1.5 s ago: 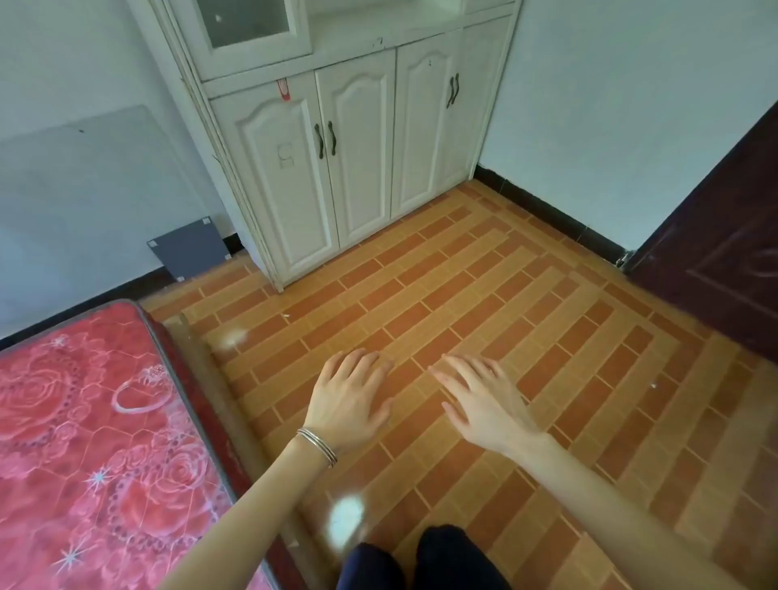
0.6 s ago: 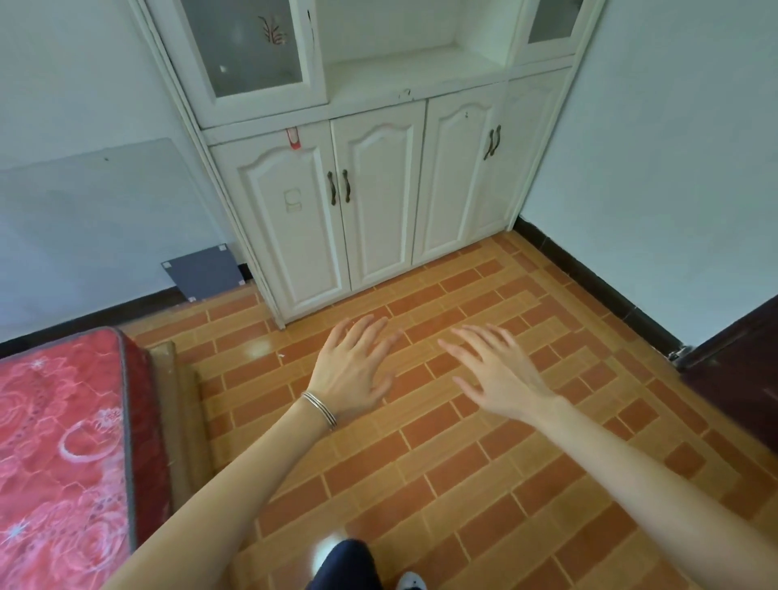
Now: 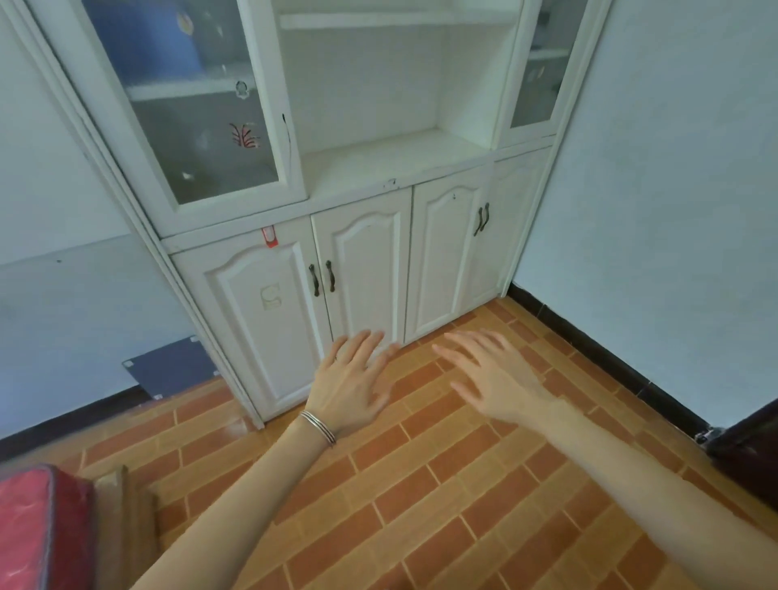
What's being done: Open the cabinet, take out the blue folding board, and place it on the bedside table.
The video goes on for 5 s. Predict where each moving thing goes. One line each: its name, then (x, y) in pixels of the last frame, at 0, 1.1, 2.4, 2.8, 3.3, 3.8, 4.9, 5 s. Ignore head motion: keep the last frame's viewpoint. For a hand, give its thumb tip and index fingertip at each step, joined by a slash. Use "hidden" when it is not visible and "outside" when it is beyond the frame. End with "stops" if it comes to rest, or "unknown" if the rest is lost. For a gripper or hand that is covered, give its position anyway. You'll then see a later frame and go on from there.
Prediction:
white glass-paned cabinet door with stickers: (188, 97) (188, 97) outside outside outside outside outside outside
left hand: (389, 386)/(390, 348) (355, 167)/(345, 151) (282, 44)/(273, 37) (293, 44)/(280, 34) (297, 54)/(286, 47) (249, 68)/(237, 59) (122, 106)/(101, 90) (145, 107)/(122, 89)
right hand: (450, 381)/(438, 345) (390, 156)/(378, 140) (313, 49)/(301, 19) (319, 50)/(303, 19) (313, 65)/(293, 42) (290, 95)/(268, 71) (229, 111)/(199, 83) (238, 107)/(211, 82)

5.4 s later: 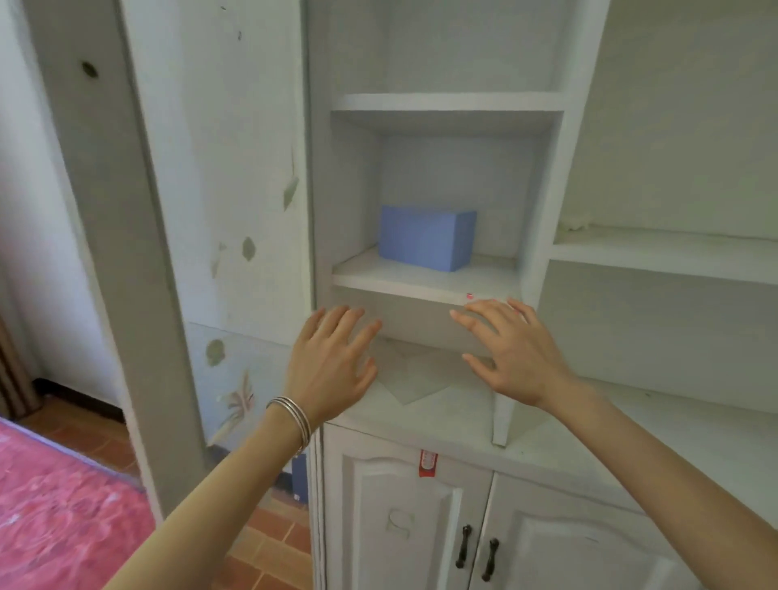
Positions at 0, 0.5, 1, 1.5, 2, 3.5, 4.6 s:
blue L-shaped folding board: (430, 237) (430, 237) (424, 234) (426, 237) (436, 251) (410, 394) hidden
left hand: (367, 357)/(367, 328) (402, 294)/(401, 271) (390, 271)/(389, 258) (390, 267)/(393, 252) (390, 253)/(399, 225) (302, 378)/(319, 371) unknown
right hand: (467, 355)/(459, 316) (473, 290)/(466, 266) (441, 234)/(443, 203) (447, 224)/(441, 208) (461, 241)/(454, 230) (403, 327)/(402, 324) unknown

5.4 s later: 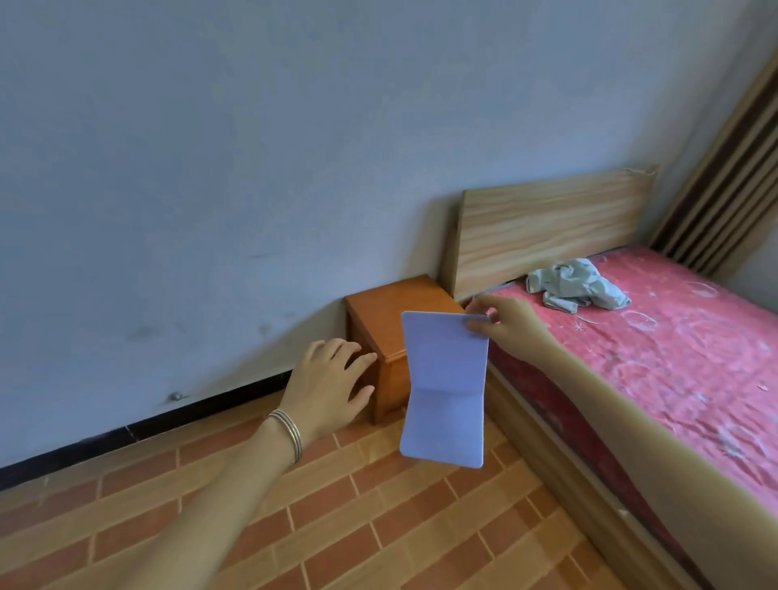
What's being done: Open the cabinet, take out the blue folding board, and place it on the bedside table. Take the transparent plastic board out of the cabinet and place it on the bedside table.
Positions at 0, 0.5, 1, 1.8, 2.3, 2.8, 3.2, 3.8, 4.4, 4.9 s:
blue L-shaped folding board: (445, 389) (434, 307) (409, 275) (381, 304) (373, 313) (358, 292) (356, 291) (348, 287) (348, 287) hidden
left hand: (367, 386)/(365, 364) (397, 310)/(391, 303) (385, 281)/(382, 280) (386, 340)/(383, 330) (379, 328)/(374, 318) (362, 309)/(357, 302) (359, 309)/(355, 303) (399, 237)/(398, 234) (499, 238)/(509, 234) (592, 306)/(623, 312)
right hand: (469, 324)/(466, 320) (445, 257)/(446, 255) (414, 241)/(414, 239) (391, 280)/(387, 276) (400, 339)/(394, 327) (375, 306)/(372, 298) (375, 303)/(370, 296) (418, 240)/(415, 235) (517, 256)/(528, 251) (610, 348)/(649, 349)

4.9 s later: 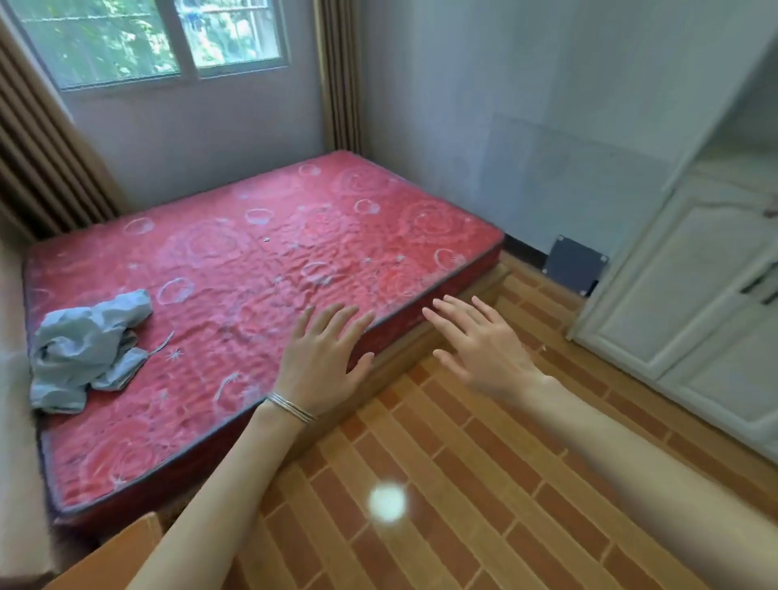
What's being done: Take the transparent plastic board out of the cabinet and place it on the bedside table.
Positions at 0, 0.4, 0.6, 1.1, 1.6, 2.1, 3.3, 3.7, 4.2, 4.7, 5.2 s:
transparent L-shaped plastic board: hidden hidden hidden hidden hidden (777, 149) (777, 149) outside outside (728, 222) (640, 343)
left hand: (371, 353)/(368, 320) (700, 363)/(699, 323) outside outside outside outside outside outside outside (765, 228)/(758, 228) (711, 352)/(702, 358)
right hand: (435, 351)/(429, 313) (767, 388)/(765, 335) outside outside outside outside outside outside outside outside (685, 292)/(684, 296)

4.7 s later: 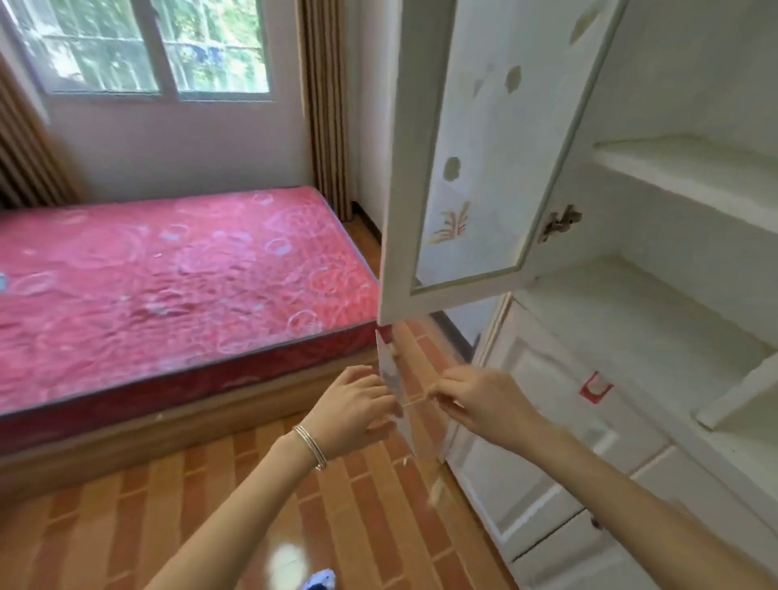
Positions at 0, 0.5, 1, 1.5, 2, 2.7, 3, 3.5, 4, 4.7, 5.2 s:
transparent L-shaped plastic board: (404, 395) outside outside outside outside outside outside outside outside outside outside
left hand: (392, 430)/(393, 424) outside unknown
right hand: (438, 404)/(431, 400) outside outside outside outside outside outside outside outside outside outside

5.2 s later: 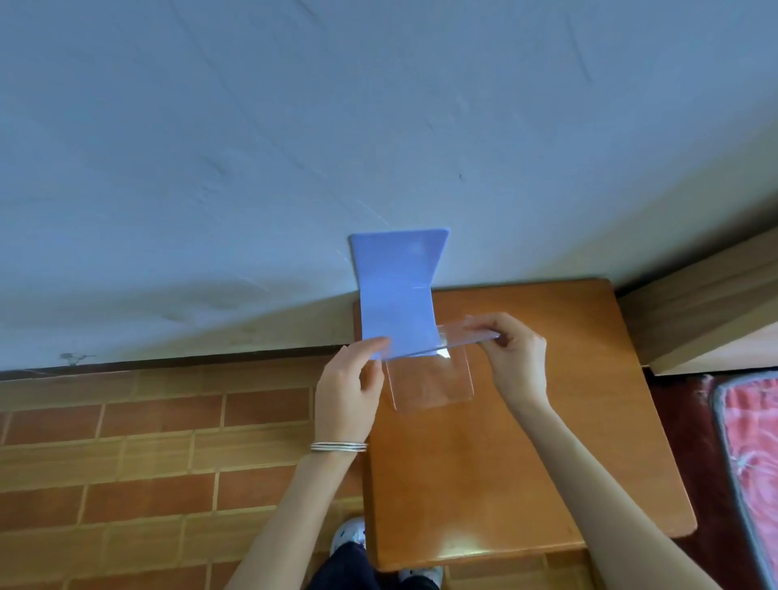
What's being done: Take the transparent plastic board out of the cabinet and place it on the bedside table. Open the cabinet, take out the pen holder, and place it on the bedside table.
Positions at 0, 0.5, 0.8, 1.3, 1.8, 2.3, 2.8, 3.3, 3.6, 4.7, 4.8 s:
transparent L-shaped plastic board: (432, 362) (406, 330) (402, 308) (397, 294) (398, 293) (417, 280) hidden hidden hidden hidden hidden
left hand: (377, 361)/(385, 340) (392, 420)/(397, 376) (381, 394)/(384, 356) (374, 374)/(380, 345) (374, 366)/(381, 342) (502, 368)/(524, 312) unknown
right hand: (480, 334)/(466, 325) (434, 382)/(431, 350) (425, 377)/(419, 343) (427, 366)/(418, 336) (421, 368)/(417, 341) (585, 364)/(591, 294) unknown

